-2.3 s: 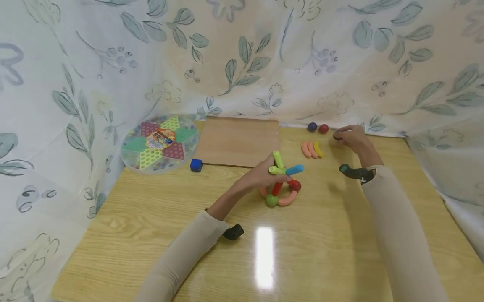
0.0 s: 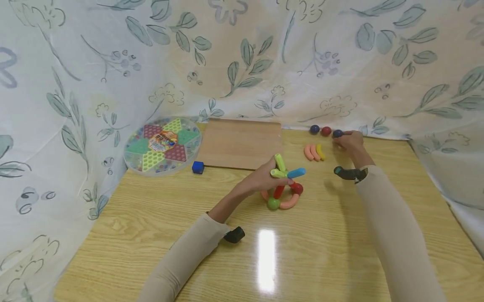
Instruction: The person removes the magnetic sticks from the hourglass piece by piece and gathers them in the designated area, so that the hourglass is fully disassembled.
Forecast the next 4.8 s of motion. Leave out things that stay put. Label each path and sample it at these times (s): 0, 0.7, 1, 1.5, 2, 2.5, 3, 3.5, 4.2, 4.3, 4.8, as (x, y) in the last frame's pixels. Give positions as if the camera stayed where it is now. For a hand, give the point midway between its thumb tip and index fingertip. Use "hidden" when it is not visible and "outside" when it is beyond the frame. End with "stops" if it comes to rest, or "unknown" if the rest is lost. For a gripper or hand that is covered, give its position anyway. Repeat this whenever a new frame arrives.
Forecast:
blue magnetic stick: (296, 173) (296, 173) (296, 173) (296, 173) (296, 173) (296, 173) (296, 173) (290, 176) (303, 153) (309, 150) (311, 170)
left hand: (289, 178) (289, 177) (289, 178) (289, 177) (290, 177) (287, 185) (286, 185) stops
right hand: (341, 137) (337, 135) (338, 135) (342, 135) (343, 127) (320, 129) (300, 174) (290, 181) (304, 151) (311, 146) (311, 168)

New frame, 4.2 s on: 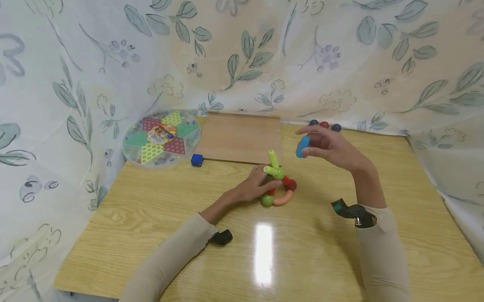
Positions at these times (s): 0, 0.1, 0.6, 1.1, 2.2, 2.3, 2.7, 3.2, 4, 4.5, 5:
blue magnetic stick: (302, 147) (308, 144) (310, 165) stops
lime green magnetic stick: (274, 159) (274, 159) (274, 159) (274, 159) (274, 159) (274, 159) (276, 159) (276, 158) (318, 143) (319, 165) (316, 167)
right hand: (303, 146) (311, 140) (310, 163) (311, 164) (285, 153) (281, 154) (276, 160) (277, 160) (316, 142) (320, 160) (316, 161)

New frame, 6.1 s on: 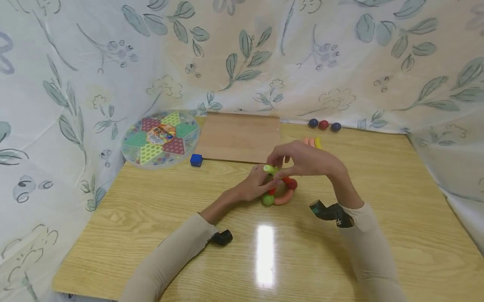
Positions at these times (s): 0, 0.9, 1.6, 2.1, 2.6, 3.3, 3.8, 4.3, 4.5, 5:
lime green magnetic stick: (270, 169) (276, 153) (322, 155) (321, 165) stops
green magnetic ball: (279, 172) (279, 172) (279, 172) (279, 172) (279, 172) (279, 172) (280, 173) (280, 173) (280, 173) (284, 163)
right hand: (274, 175) (278, 159) (323, 155) (325, 163) (317, 157) (278, 181) (284, 182) (279, 182) (278, 180) (282, 170)

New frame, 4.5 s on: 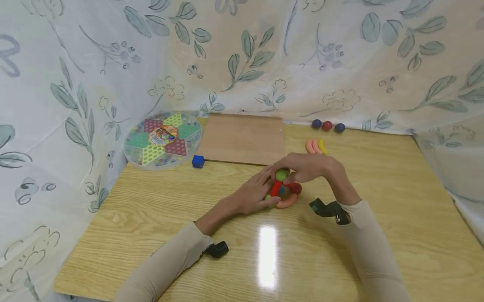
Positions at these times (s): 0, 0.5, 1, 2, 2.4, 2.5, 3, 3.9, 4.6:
green magnetic ball: (282, 174) (287, 165) (320, 141) (350, 129) (349, 130) (349, 129) (346, 127) stops
right hand: (280, 182) (284, 172) (319, 144) (357, 132) (353, 131) (353, 130) (349, 128) (352, 129) (352, 121)

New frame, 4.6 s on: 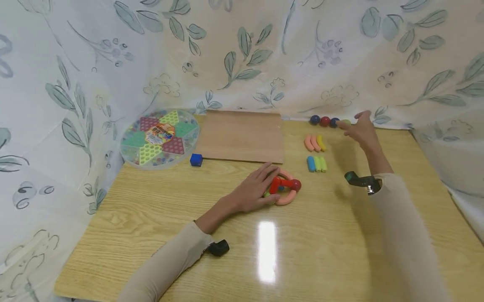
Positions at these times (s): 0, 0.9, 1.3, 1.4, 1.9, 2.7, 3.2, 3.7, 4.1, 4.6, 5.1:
red magnetic stick: (286, 183) (283, 181) (285, 178) (287, 175) (284, 170) (333, 159) (328, 164) stops
blue magnetic stick: (281, 189) (281, 189) (281, 189) (281, 189) (281, 189) (281, 189) (281, 189) (281, 189) (281, 189) (278, 186) (282, 174)
right hand: (351, 118) (286, 186) (285, 184) (287, 182) (286, 175) (331, 158) (330, 159) (318, 157) (287, 175) (275, 186) (282, 177)

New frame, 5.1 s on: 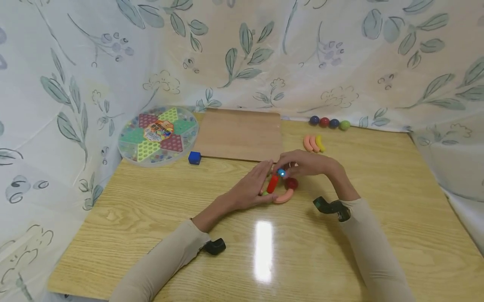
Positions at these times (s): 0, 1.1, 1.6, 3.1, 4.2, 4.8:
blue magnetic stick: (281, 173) (334, 166) stops
red magnetic stick: (272, 184) (272, 184) (272, 184) (273, 189) (340, 155) (340, 165)
left hand: (278, 179) (281, 187) stops
right hand: (281, 177) (337, 162) (337, 158) (273, 193) (339, 153) (343, 160)

